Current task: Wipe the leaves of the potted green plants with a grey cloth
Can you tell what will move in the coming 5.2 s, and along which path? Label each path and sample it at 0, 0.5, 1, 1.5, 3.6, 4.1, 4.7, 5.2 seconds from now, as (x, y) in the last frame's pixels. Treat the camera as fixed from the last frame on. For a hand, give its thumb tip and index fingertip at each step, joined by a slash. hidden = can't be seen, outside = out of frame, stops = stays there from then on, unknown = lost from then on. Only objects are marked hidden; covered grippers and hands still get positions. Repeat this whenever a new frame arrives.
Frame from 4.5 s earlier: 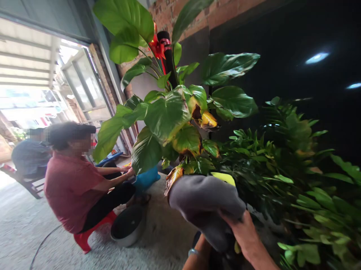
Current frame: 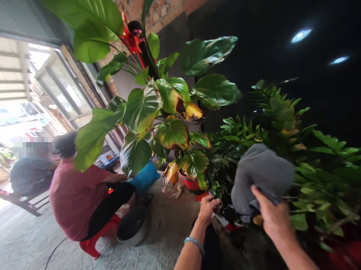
grey and yellow cloth: (261, 178) (226, 177) (272, 179) (278, 179) (229, 164) (245, 188) (247, 222) (247, 241)
left hand: (222, 198)/(219, 203) (219, 198)/(218, 200) (221, 200)/(219, 201) (218, 197)/(215, 199) (213, 195)/(212, 199) (209, 196)/(208, 196) (237, 249)/(246, 223) (241, 256)/(235, 228)
right hand: (252, 191)/(254, 192) (230, 189)/(231, 191) (261, 196)/(266, 203) (262, 201)/(268, 207) (225, 183)/(229, 182) (247, 211)/(249, 198) (248, 230)/(249, 222) (252, 237)/(243, 237)

